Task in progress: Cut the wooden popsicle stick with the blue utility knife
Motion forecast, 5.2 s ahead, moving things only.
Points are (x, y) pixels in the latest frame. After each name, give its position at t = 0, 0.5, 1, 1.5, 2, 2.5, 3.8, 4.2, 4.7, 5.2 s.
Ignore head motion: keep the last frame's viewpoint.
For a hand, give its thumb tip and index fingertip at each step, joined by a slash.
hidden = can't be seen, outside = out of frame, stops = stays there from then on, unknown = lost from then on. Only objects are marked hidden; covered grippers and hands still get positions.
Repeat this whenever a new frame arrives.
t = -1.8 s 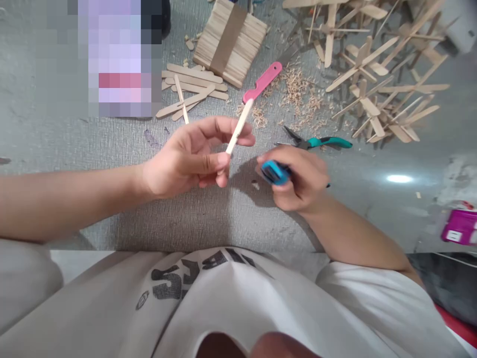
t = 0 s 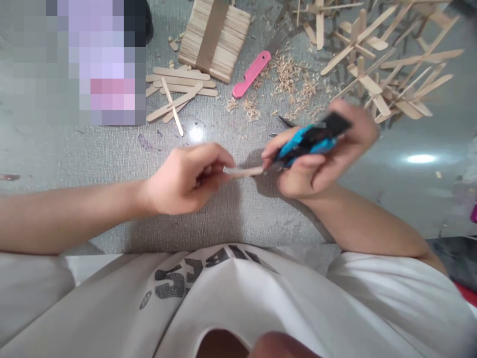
wooden popsicle stick: (237, 172) (225, 157) (224, 155) (229, 145) (229, 144) (229, 144) (227, 141) (227, 146) stops
blue utility knife: (307, 141) (297, 141) (300, 178) (315, 166) (306, 168) (293, 173) (296, 173) (293, 179) (296, 183) (298, 191)
left hand: (223, 174)/(228, 173) (219, 153)/(217, 153) (211, 148)/(216, 154) (217, 176)/(234, 156) (218, 177)/(240, 155) (218, 178)/(240, 155) (219, 181)/(242, 152) (224, 176)/(228, 132) (224, 178)/(231, 131) (222, 179)/(229, 134)
right hand: (299, 156)/(320, 91) (294, 142)/(287, 90) (263, 174)/(261, 148) (274, 154)/(261, 146) (267, 155)/(256, 144) (255, 161)/(245, 147) (248, 155)/(242, 147) (244, 158)/(237, 148) (243, 161)/(236, 151) (250, 169)/(246, 158)

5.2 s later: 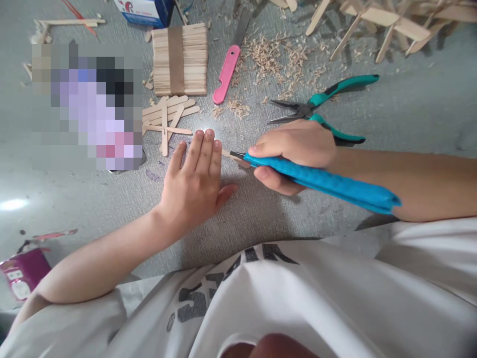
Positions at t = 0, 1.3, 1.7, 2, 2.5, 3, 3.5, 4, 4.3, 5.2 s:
blue utility knife: (315, 180) (315, 170) (317, 171) (308, 182) (312, 176) (315, 170) (312, 171) (312, 171) (313, 171) (322, 179)
right hand: (253, 172)/(247, 160) (245, 164)/(246, 162) (250, 161)/(244, 157) (245, 164)/(245, 163) unknown

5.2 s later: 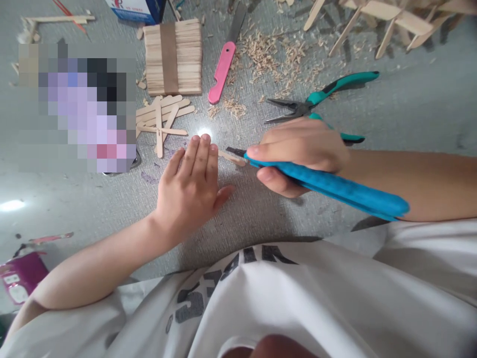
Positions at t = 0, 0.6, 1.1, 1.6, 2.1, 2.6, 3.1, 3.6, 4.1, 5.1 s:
wooden popsicle stick: (226, 154) (225, 156) (224, 155) (224, 154) (222, 151) (222, 160) stops
blue utility knife: (319, 182) (310, 178) (316, 162) (309, 178) (306, 180) (301, 179) (304, 175) (303, 174) (302, 173) (309, 154)
left hand: (231, 185)/(218, 146) (234, 187)/(221, 145) (234, 188)/(220, 146) (231, 186)/(222, 147) (231, 186)/(222, 153) (226, 172)/(213, 149) stops
right hand: (249, 173)/(236, 158) (246, 172)/(229, 158) (246, 160)/(234, 157) (250, 171)/(232, 157) (247, 169)/(235, 157) (244, 171)/(233, 163) (245, 179)/(233, 171) (246, 177)/(234, 173) (245, 180)/(233, 176) (249, 167)/(236, 156)

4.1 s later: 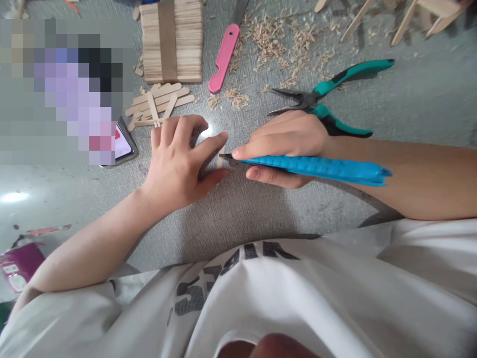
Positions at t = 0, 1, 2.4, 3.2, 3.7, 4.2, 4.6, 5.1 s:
blue utility knife: (306, 167) (314, 146) (310, 161) (306, 158) (294, 159) (293, 158) (296, 158) (305, 158)
right hand: (245, 174)/(233, 169) (250, 159)/(237, 149) (247, 169)/(234, 165) (246, 170)/(234, 157) (243, 174)/(229, 160) (243, 173)/(228, 158) (243, 170)/(230, 159) (248, 166)/(232, 158)

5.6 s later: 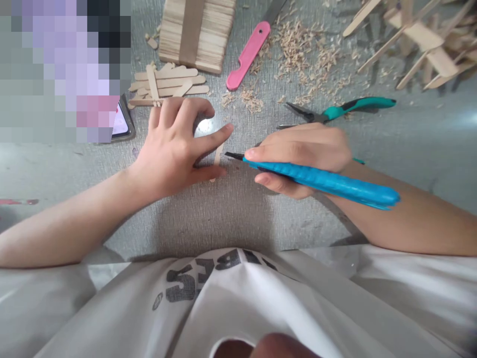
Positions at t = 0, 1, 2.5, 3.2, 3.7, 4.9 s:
blue utility knife: (312, 178) (291, 174) (289, 180) (289, 179) (292, 176) (287, 179)
right hand: (255, 177)/(241, 165) (245, 181)/(230, 165) (247, 180)/(232, 167) (246, 182)/(227, 166) (247, 178)/(233, 164) (243, 181)/(230, 163)

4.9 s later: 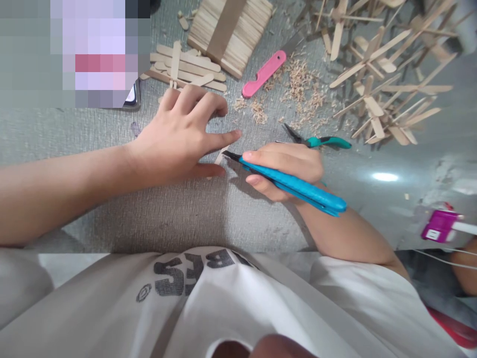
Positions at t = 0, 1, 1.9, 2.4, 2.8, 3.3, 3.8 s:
wooden popsicle stick: (221, 156) (220, 159) (220, 160) (238, 174) (219, 165) stops
blue utility knife: (286, 183) (320, 191) (288, 185) (320, 202) (287, 193) (310, 205) (290, 194)
left hand: (221, 166)/(230, 131) (219, 171)/(232, 137) (226, 169)/(235, 133) (224, 177)/(237, 143) (226, 185)/(236, 145) (219, 178)/(236, 147) (223, 171)/(232, 141)
right hand: (243, 180)/(239, 159) (274, 179)/(264, 172) (246, 179)/(238, 164) (263, 185)/(257, 180) (244, 186)/(238, 174) (260, 191)/(253, 184) (247, 189)/(243, 176)

